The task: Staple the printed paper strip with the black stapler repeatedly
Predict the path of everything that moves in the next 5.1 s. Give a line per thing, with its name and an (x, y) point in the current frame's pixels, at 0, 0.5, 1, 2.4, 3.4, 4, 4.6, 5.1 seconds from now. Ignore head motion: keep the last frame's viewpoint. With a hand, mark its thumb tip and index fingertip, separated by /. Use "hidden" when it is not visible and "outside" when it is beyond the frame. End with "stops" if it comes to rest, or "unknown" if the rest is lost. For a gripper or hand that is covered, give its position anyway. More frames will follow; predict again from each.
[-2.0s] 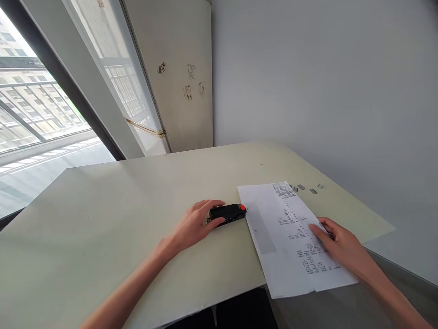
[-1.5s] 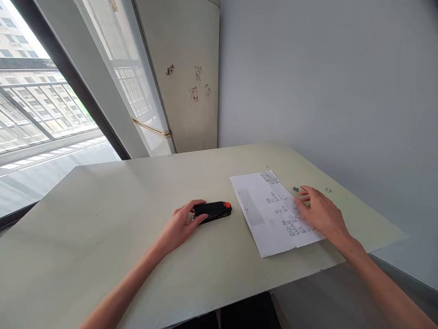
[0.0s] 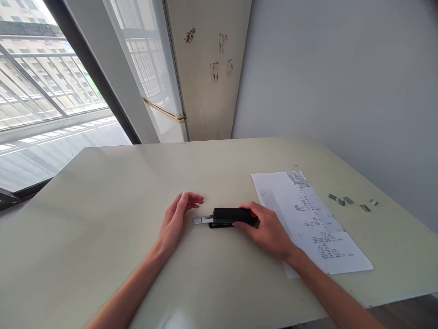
black stapler with orange button: (234, 218) (240, 222) (243, 222) (205, 182) (188, 167) stops
short strip of staples: (197, 220) (205, 204) (197, 212) (186, 212) (241, 200) (296, 204) (344, 208) (344, 208)
left hand: (187, 192)/(199, 199) (192, 194)/(210, 198) (196, 199)/(205, 197) (187, 201)/(190, 199) (183, 194)/(203, 193) (185, 196)/(197, 196) (190, 199)/(196, 196) (183, 201)/(185, 193)
right hand: (234, 221)/(236, 212) (243, 209)/(236, 209) (244, 209)/(234, 208) (204, 184)/(200, 175) (240, 203)/(238, 202) (344, 222)/(340, 212) (319, 244)/(308, 244) (315, 241)/(306, 243)

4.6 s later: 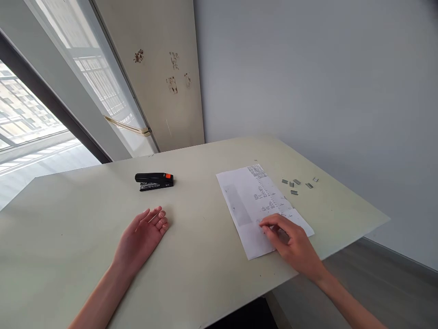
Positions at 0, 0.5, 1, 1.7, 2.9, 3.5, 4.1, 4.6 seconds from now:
printed white paper: (260, 207) (260, 207) (257, 207) (197, 241) (160, 260) stops
bunch of staple strips: (298, 183) (298, 183) (298, 183) (298, 183) (299, 183) (237, 181) (181, 180) (181, 179)
left hand: (151, 214)/(156, 209) (144, 217)/(146, 209) (129, 215)/(121, 224) (177, 234)/(178, 216) (140, 222)/(142, 207) (140, 223)/(143, 207) stops
right hand: (265, 229)/(260, 231) (264, 226)/(260, 230) (267, 226)/(261, 224) (197, 281)/(193, 248) (300, 184)/(322, 176) (216, 181)/(212, 175) (175, 184)/(167, 176) (162, 193)/(165, 183)

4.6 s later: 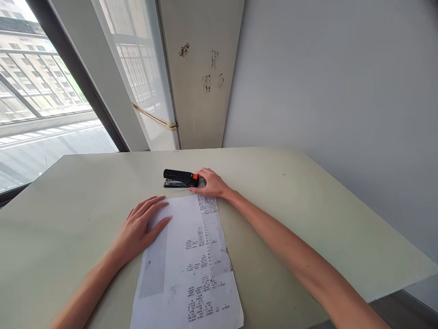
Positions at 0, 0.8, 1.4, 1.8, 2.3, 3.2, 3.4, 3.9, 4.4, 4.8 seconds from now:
black stapler with orange button: (181, 179) (228, 185) (272, 222) (267, 220) stops
short strip of staples: hidden hidden hidden hidden hidden hidden hidden hidden (204, 178) (235, 191)
left hand: (168, 220)/(169, 205) (160, 215)/(160, 204) (161, 213)/(160, 202) (163, 213)/(162, 203) (221, 223)/(222, 213) (235, 212)/(229, 206) (210, 176)/(210, 172) (203, 174)/(202, 176) (212, 174)/(204, 178) (239, 190)/(241, 191)
right hand: (189, 190)/(192, 179) (230, 191)/(229, 181) (290, 201)/(276, 206) (282, 200)/(276, 201) (272, 191)/(265, 199) (267, 203)/(277, 216) (267, 202)/(273, 218) (267, 202)/(270, 217) stops

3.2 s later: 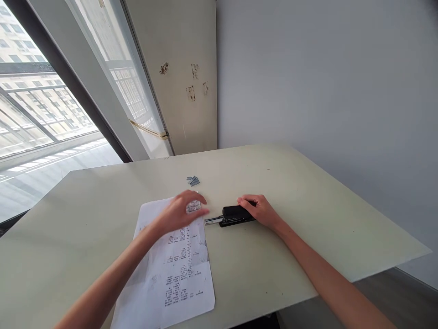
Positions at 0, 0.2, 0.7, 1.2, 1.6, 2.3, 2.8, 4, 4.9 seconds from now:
black stapler with orange button: (239, 215) (239, 215) (239, 214) (238, 216) (238, 215) (238, 215) (237, 215) (236, 233) (233, 230)
short strip of staples: hidden hidden hidden (187, 182) (205, 190) (201, 204) (211, 221) hidden hidden
left hand: (208, 210)/(206, 205) (192, 179)/(194, 175) (188, 178)/(189, 180) (192, 177)/(189, 181) (206, 189)/(213, 190) (200, 204)/(209, 204) (211, 222)/(215, 219) (229, 245)/(223, 237) (172, 202)/(162, 200)
right hand: (239, 199)/(250, 211) (239, 198)/(248, 212) (239, 198)/(245, 212) (239, 199)/(245, 212) (239, 199)/(243, 211) (238, 199)/(242, 212) (238, 199)/(241, 212) (232, 203)/(233, 217) (231, 235)/(231, 226)

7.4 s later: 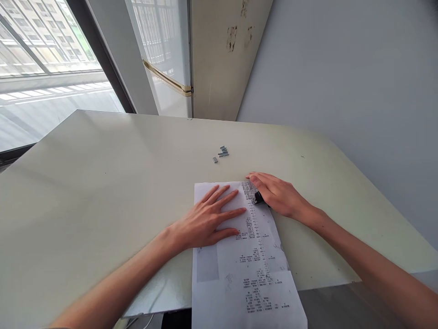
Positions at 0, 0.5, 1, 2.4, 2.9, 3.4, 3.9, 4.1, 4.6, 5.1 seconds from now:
printed white paper: (240, 254) (240, 254) (240, 254) (240, 254) (240, 254) (240, 254) (240, 254) (240, 254) (209, 237) (180, 218)
black stapler with orange button: (261, 197) (260, 199) (262, 199) (258, 199) (259, 199) (259, 199) (276, 197) (255, 200) (269, 193) (271, 182)
right hand: (253, 177)/(246, 187) (253, 178)/(246, 185) (254, 178)/(247, 186) (251, 180)/(245, 183) (253, 180)/(245, 183) (253, 180)/(245, 184) (245, 184)/(239, 175) (249, 180)/(239, 175) (268, 196)/(267, 188) (270, 185)/(267, 179)

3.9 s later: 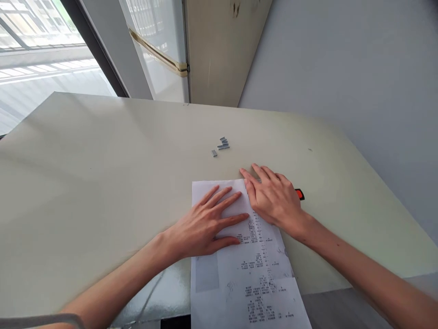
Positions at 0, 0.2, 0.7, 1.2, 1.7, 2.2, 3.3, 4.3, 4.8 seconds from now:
printed white paper: (241, 256) (241, 256) (205, 242) (172, 219) (178, 214) (238, 230) (323, 199) stops
black stapler with orange button: (282, 196) (259, 199) (274, 192) (277, 180) (275, 182) (291, 164) (265, 173) (254, 176) (255, 191)
left hand: (240, 243)/(250, 218) (240, 244)/(250, 217) (214, 215)/(216, 199) (181, 192)/(185, 166) (213, 193)/(216, 162) (236, 231)/(249, 196) (264, 215)/(266, 213) (199, 150)/(207, 153) (206, 161)/(219, 160)
right hand: (247, 181)/(241, 170) (253, 177)/(241, 170) (273, 195)/(272, 185) (277, 184)/(272, 176) (277, 188)/(272, 179) (297, 167)/(287, 164) (266, 176)/(261, 169) (257, 178)/(254, 175) (263, 179)/(247, 182)

